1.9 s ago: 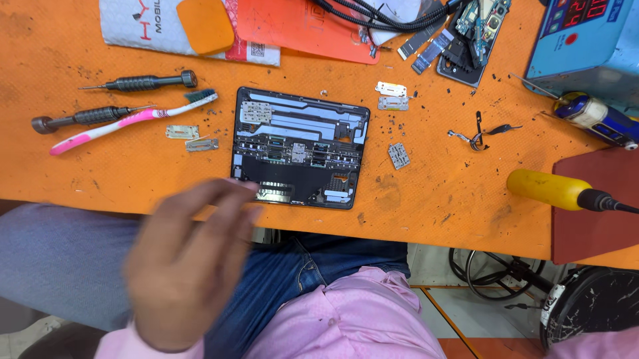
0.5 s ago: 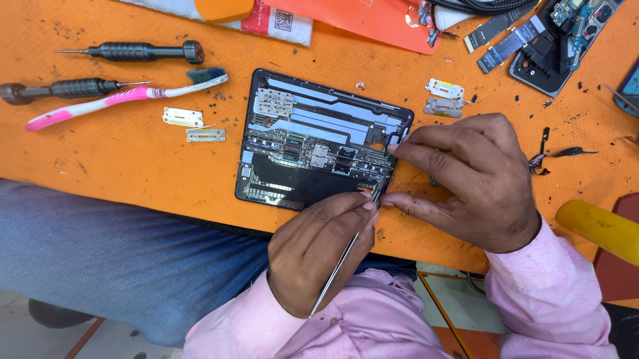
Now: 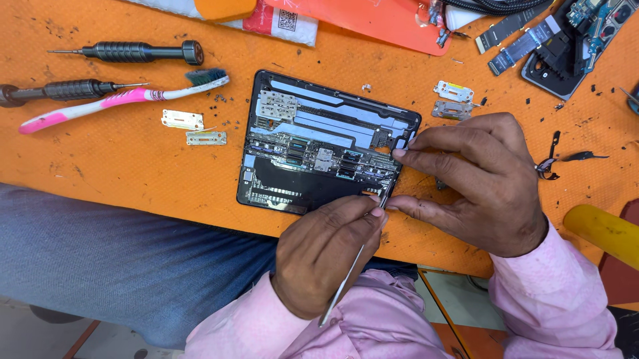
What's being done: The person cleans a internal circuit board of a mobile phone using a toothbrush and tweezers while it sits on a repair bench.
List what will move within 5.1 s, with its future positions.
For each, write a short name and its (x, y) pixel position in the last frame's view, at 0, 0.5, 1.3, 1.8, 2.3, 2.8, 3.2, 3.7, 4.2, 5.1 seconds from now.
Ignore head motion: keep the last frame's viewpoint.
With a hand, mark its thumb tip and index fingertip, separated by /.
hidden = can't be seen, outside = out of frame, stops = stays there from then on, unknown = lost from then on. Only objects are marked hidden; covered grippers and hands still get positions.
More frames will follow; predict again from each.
pink and white toothbrush: (124, 98) (124, 98) (124, 98) (124, 98) (122, 98) (229, 124) (175, 83) (162, 150) (83, 88) (320, 187)
metal tweezers: (355, 259) (347, 258) (234, 258) (124, 186) (124, 163) stops
left hand: (381, 222)/(374, 213) (376, 230)/(367, 219) (240, 224)/(242, 213) (118, 190)/(105, 156) (98, 121)/(94, 102) (189, 161)/(208, 122) (151, 112)/(166, 77) (162, 149)/(134, 134) (121, 114)/(65, 64) (313, 212)/(360, 176)
right hand: (392, 204)/(404, 153) (392, 204)/(403, 155) (536, 145)/(526, 161) (565, 127)/(537, 150) (520, 121)/(530, 124) (495, 135)/(492, 123) (478, 140)/(484, 128) (486, 146)/(503, 131) (467, 149)/(487, 131) (381, 208)/(393, 146)

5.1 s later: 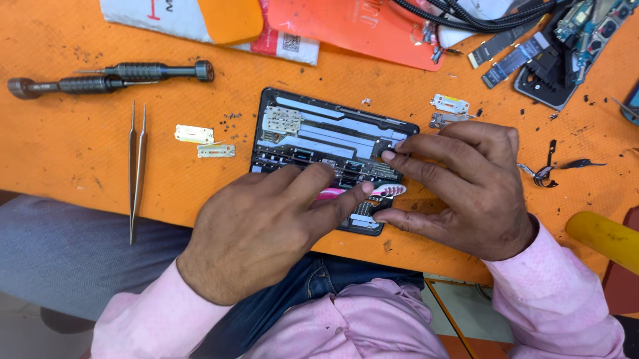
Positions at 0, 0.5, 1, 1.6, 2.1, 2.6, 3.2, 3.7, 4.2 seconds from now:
pink and white toothbrush: (319, 195) (304, 205) (311, 207) (303, 213) (317, 203) (308, 203) (289, 208) (305, 222) (275, 201)
left hand: (312, 220)/(358, 186) (297, 231)/(345, 191) (306, 224)/(357, 193) (303, 234)/(354, 198) (304, 228)/(357, 190) (307, 227)/(357, 189) (283, 229)/(334, 190) (297, 239)/(349, 207) (264, 227)/(308, 184)
right hand: (380, 216)/(390, 156) (380, 216)/(399, 150) (381, 216)/(411, 128) stops

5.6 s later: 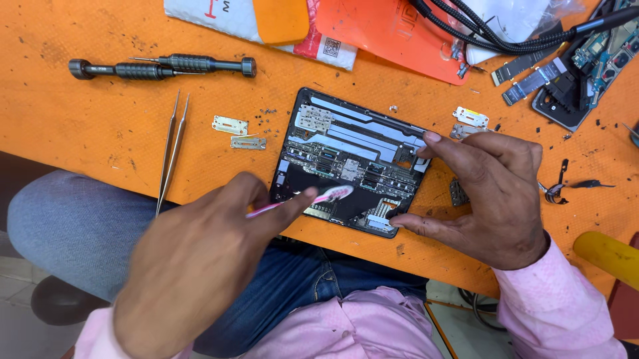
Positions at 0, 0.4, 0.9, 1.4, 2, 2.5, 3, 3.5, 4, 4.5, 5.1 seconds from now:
pink and white toothbrush: (268, 208) (282, 193) (274, 211) (295, 200) (311, 204) (273, 244) (311, 211) (300, 225) (289, 187) (278, 193) (252, 206)
left hand: (277, 219)/(310, 191) (272, 216)/(317, 172) (271, 227)/(314, 184) (287, 230)/(324, 175) (303, 235)/(337, 179) (267, 272)/(310, 218) (305, 237)/(338, 189) (300, 247)/(336, 199) (290, 212)/(340, 182) (275, 218)/(321, 188) (241, 223)/(270, 192)
right hand: (396, 219)/(432, 137) (396, 221)/(432, 137) (395, 220)/(433, 136) (396, 221)/(434, 136) (397, 220)/(436, 135) (396, 220)/(432, 137) (394, 220)/(429, 137) (394, 220)/(432, 136) (392, 220)/(430, 136) (392, 221)/(429, 138) (406, 221)/(454, 143)

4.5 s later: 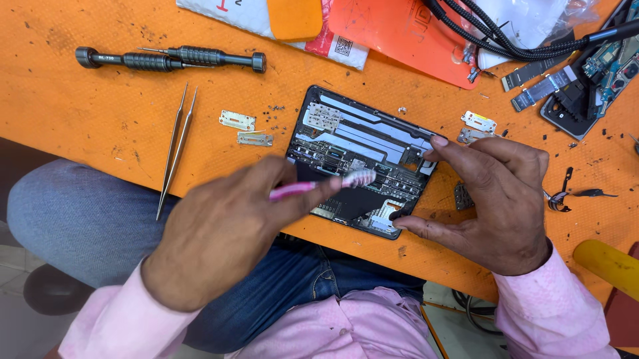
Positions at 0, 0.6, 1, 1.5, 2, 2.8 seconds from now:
pink and white toothbrush: (288, 190) (263, 203) (207, 167) (190, 156) (193, 160) (193, 165)
small perforated metal plate: (464, 196) (464, 196) (464, 196) (466, 202) (470, 204) (409, 190)
left hand: (284, 215)/(331, 187) (251, 220)/(282, 190) (211, 177)/(204, 151) (195, 170)/(186, 144) (200, 171)/(191, 145) (203, 173)/(196, 147)
right hand: (398, 222)/(440, 140) (413, 223)/(466, 146) (466, 230)/(496, 181) (456, 211)/(478, 188) (468, 214)/(490, 185) (411, 201)/(421, 164)

